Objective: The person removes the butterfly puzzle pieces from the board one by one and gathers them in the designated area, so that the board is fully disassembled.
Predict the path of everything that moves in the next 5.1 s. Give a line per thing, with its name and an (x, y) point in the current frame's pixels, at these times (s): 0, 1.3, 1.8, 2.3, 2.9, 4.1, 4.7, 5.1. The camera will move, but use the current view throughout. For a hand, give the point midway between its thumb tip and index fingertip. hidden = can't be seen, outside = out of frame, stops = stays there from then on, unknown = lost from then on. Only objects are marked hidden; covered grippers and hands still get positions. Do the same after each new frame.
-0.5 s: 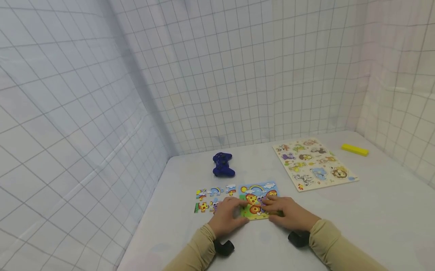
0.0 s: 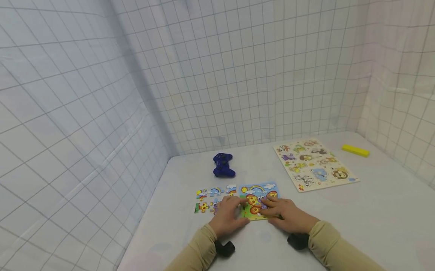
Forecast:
green corner puzzle piece with orange wing edge: (248, 213) (250, 207) (201, 222) (200, 223) hidden (200, 224) stops
left hand: (242, 209) (239, 206) (192, 223) (191, 226) (206, 209) (254, 207) (252, 203) (243, 204)
right hand: (257, 215) (257, 215) (257, 215) (256, 214) (257, 214) (266, 209) stops

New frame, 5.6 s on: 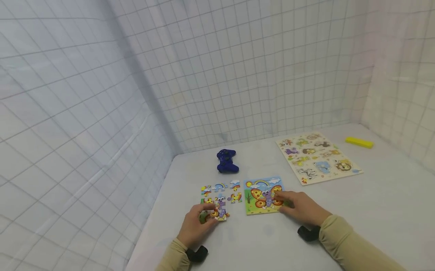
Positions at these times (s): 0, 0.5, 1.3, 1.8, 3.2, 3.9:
left hand: (210, 214) (212, 221) (264, 204) (270, 203) stops

